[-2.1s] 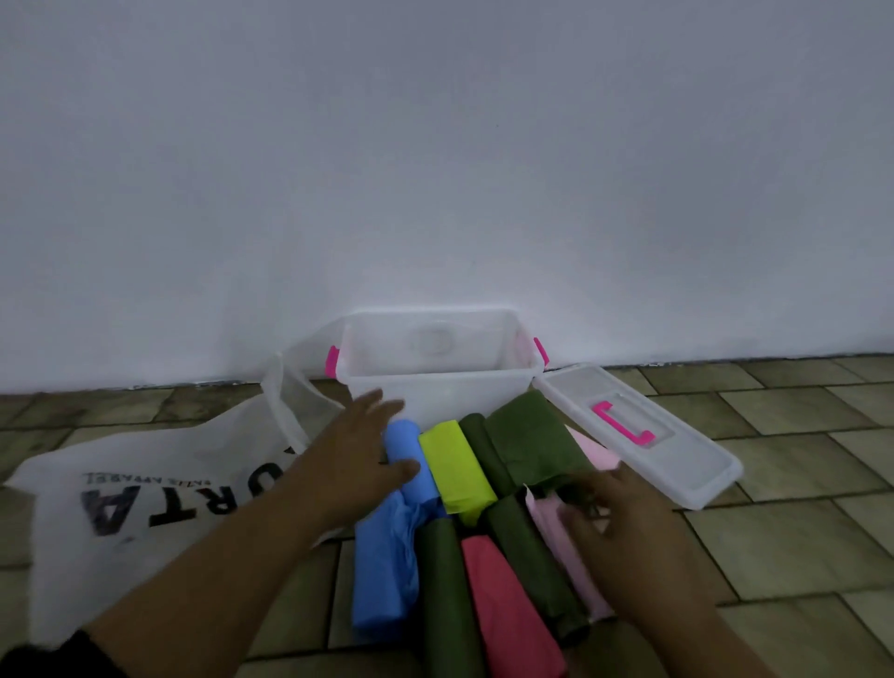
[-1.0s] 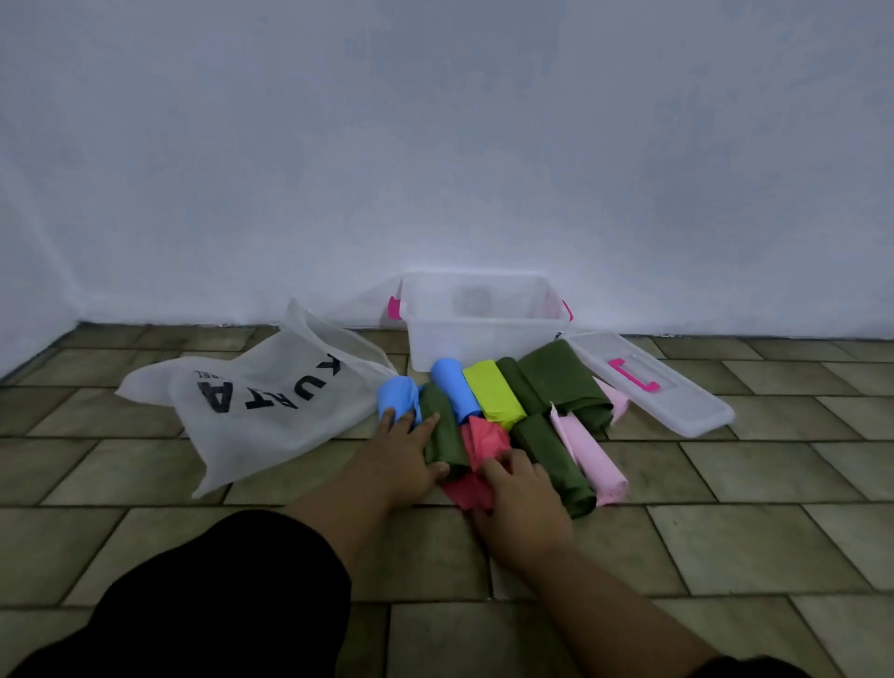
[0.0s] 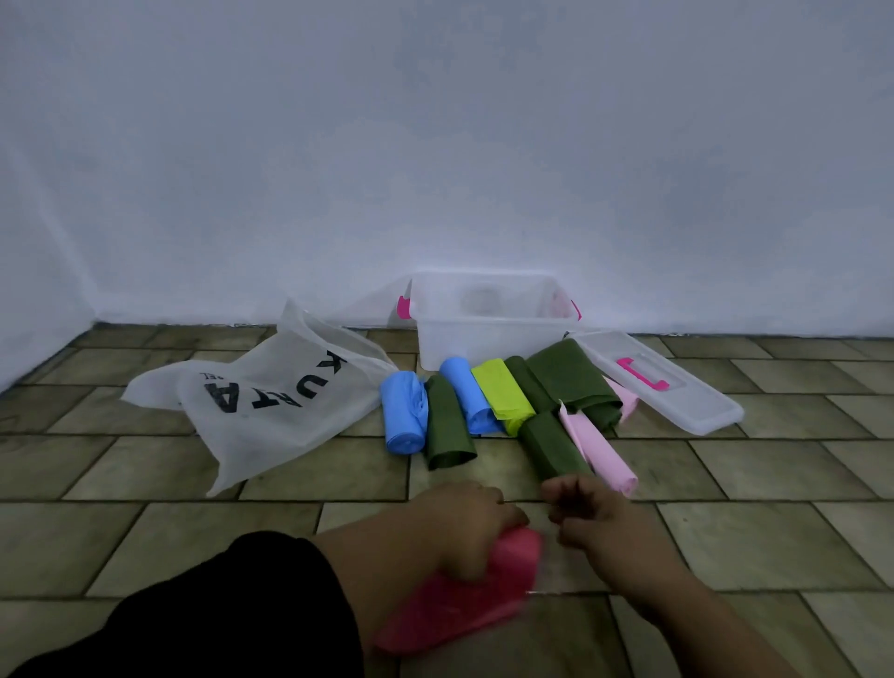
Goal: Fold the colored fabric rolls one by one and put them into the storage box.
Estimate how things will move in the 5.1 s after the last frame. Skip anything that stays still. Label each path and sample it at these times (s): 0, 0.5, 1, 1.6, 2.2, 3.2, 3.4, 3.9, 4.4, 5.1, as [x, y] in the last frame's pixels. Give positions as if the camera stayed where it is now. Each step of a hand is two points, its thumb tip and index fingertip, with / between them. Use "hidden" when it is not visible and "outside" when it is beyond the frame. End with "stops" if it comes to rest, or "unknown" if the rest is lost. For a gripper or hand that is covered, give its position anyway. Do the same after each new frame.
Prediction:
red fabric roll: [472, 594] [474, 465] [460, 509] [462, 483] [470, 495] [442, 479] [440, 482] [430, 486] [446, 509] [427, 498]
left hand: [485, 560]/[527, 507] [454, 450]/[434, 453] [449, 503]/[415, 456] [435, 458]/[428, 421] [482, 455]/[440, 441] [458, 526]/[470, 485] [455, 536]/[473, 481] [477, 559]/[480, 486] [442, 451]/[436, 417] [415, 373]/[415, 374]
right hand: [563, 535]/[542, 497] [469, 496]/[477, 458] [473, 511]/[464, 497] [495, 545]/[476, 510] [455, 527]/[454, 480] [486, 496]/[472, 459] [467, 462]/[475, 440] [429, 431]/[430, 436] [458, 411]/[456, 409] [454, 579]/[427, 535]

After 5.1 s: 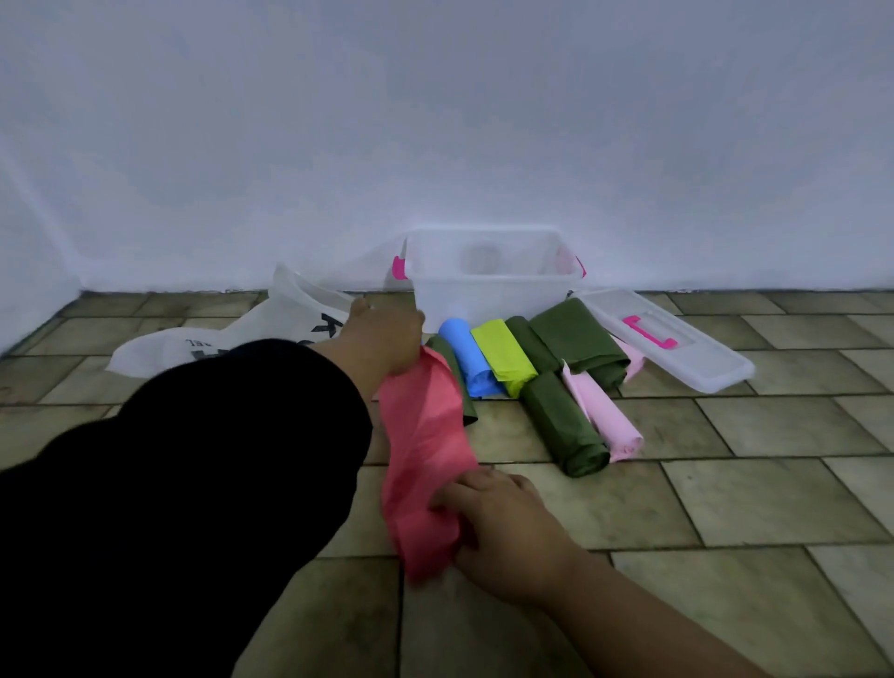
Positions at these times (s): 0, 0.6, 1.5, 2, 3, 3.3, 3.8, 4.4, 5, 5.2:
red fabric roll: [426, 461] [433, 444] [439, 423] [432, 439] [422, 437] [422, 433] [424, 432] [422, 435] [427, 439] [422, 442]
left hand: [411, 335]/[412, 336] [446, 439]/[454, 389] [452, 454]/[455, 378] [444, 446]/[433, 367] [418, 483]/[420, 471] [422, 475]/[427, 462] [424, 484]/[427, 467] [420, 479]/[414, 460] [428, 478]/[422, 452] [420, 465]/[409, 460]
right hand: [454, 539]/[426, 498] [435, 529]/[431, 465] [398, 542]/[432, 490] [460, 531]/[448, 488] [470, 486]/[454, 463] [466, 477]/[460, 475] [469, 508]/[462, 475] [456, 494]/[444, 467] [456, 474]/[451, 454] [453, 475]/[446, 440]

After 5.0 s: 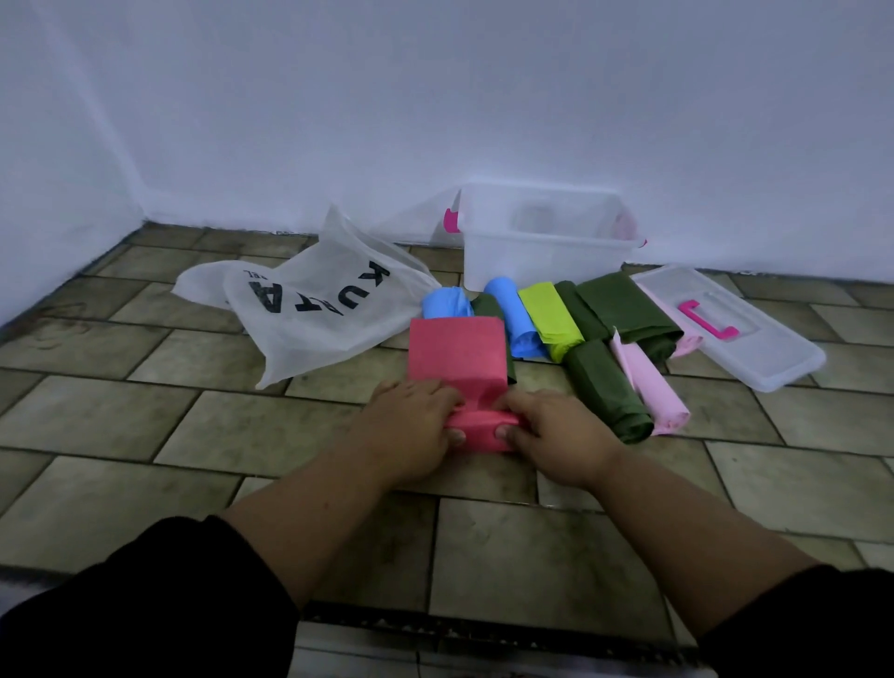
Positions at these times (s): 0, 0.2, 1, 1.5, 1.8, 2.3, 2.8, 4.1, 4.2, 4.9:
red fabric roll: [469, 389] [464, 392] [467, 401] [465, 423] [462, 419] [461, 397] [549, 192] hidden hidden [487, 240]
blue fabric roll: [446, 305] [446, 305] [446, 305] [446, 305] [446, 305] [446, 305] [446, 305] [446, 305] [446, 305] [462, 276]
left hand: [467, 426]/[463, 401] [461, 413]/[450, 407] [467, 417]/[450, 408] [453, 393]/[440, 391] [441, 391]/[399, 356] [450, 354]/[440, 336] [499, 205]/[469, 199] [497, 227]/[456, 197] [497, 225]/[456, 195] [457, 336]/[456, 300]
right hand: [496, 426]/[492, 407] [493, 426]/[488, 392] [487, 433]/[484, 391] [478, 446]/[471, 402] [471, 422]/[479, 413] [465, 387]/[481, 394] [552, 193]/[552, 198] unknown

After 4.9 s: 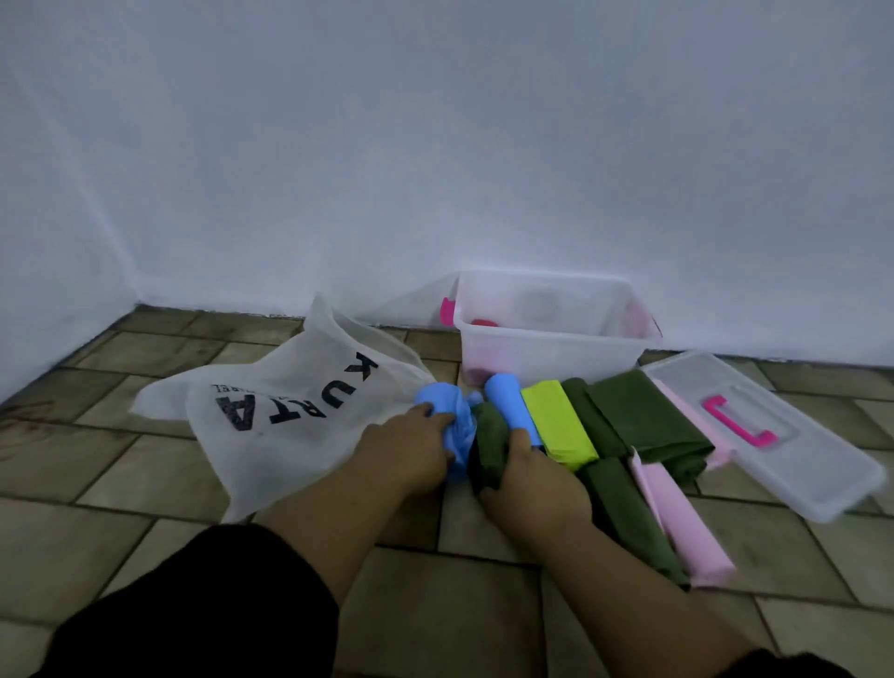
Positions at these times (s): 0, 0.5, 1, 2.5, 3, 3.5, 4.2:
dark green fabric roll: [489, 445] [489, 553] [497, 551] [482, 499] [482, 543] [465, 554] [463, 596]
blue fabric roll: [447, 422] [441, 432] [438, 450] stops
left hand: [453, 449]/[452, 403] [462, 446]/[464, 407] [485, 559]/[489, 495] [493, 482]/[490, 494] [485, 499]/[497, 501] [478, 503]/[483, 496] [474, 517]/[477, 505]
right hand: [483, 483]/[512, 438] [520, 581]/[513, 525] [528, 556]/[545, 492] [500, 557]/[502, 505] [508, 581]/[510, 511] [457, 607]/[488, 520] [489, 642]/[480, 594]

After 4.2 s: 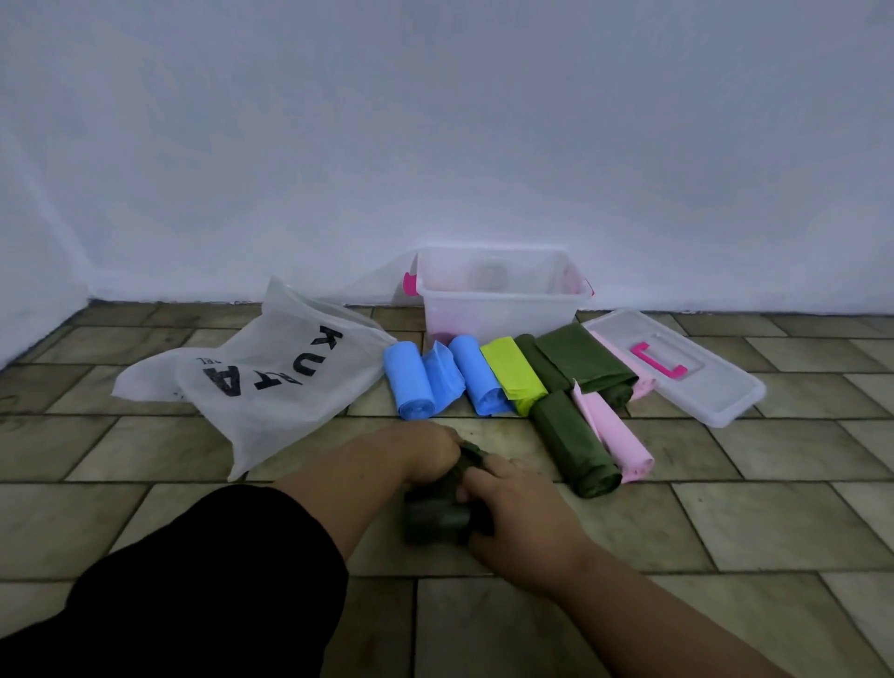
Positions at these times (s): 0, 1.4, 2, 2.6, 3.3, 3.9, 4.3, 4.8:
dark green fabric roll: [444, 506] [441, 450] [452, 448] [463, 456] [465, 460] [468, 457] [462, 451] [468, 471]
left hand: [448, 447]/[450, 442] [454, 396]/[448, 387] [442, 345]/[451, 315] [461, 501]/[469, 460] [453, 470]/[449, 449] [454, 462]/[451, 431] [439, 412]/[422, 398] [466, 431]/[439, 406]
right hand: [468, 530]/[459, 498] [411, 495]/[445, 444] [412, 509]/[445, 475] [511, 492]/[497, 468] [496, 478]/[476, 446] [489, 447]/[490, 434] [478, 466]/[483, 440] [473, 483]/[480, 481]

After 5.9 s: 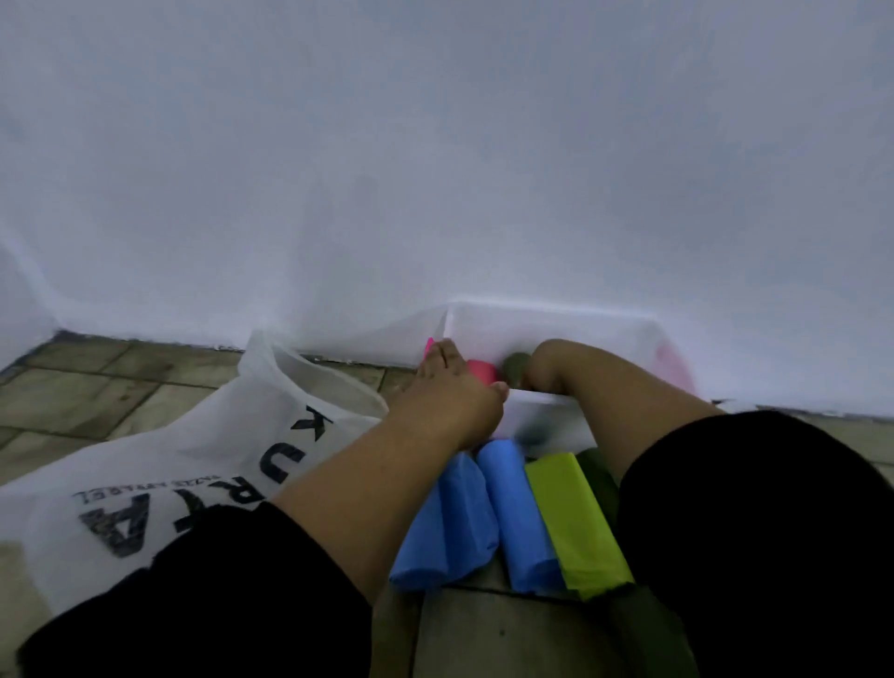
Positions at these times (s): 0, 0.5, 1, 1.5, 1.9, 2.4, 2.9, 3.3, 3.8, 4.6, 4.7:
blue fabric roll: [447, 524] [447, 524] [414, 495] outside outside [424, 672] [430, 666] [442, 657] [471, 595] [541, 376] [541, 376]
left hand: [497, 380]/[438, 333] [495, 378]/[437, 334] [434, 379]/[422, 383] [433, 625]/[433, 558] [433, 590]/[423, 547] [418, 531]/[428, 508] [412, 654]/[425, 599] [425, 572]/[381, 539] [489, 508]/[484, 471] [507, 367]/[461, 323] [508, 367]/[462, 323]
right hand: [521, 386]/[527, 388] [522, 396]/[531, 401] [379, 551]/[424, 493] outside/[435, 662] outside/[428, 642] outside/[435, 632] outside/[447, 621] outside/[454, 629] [473, 601]/[480, 578] [547, 393]/[552, 389] [554, 391]/[561, 388]

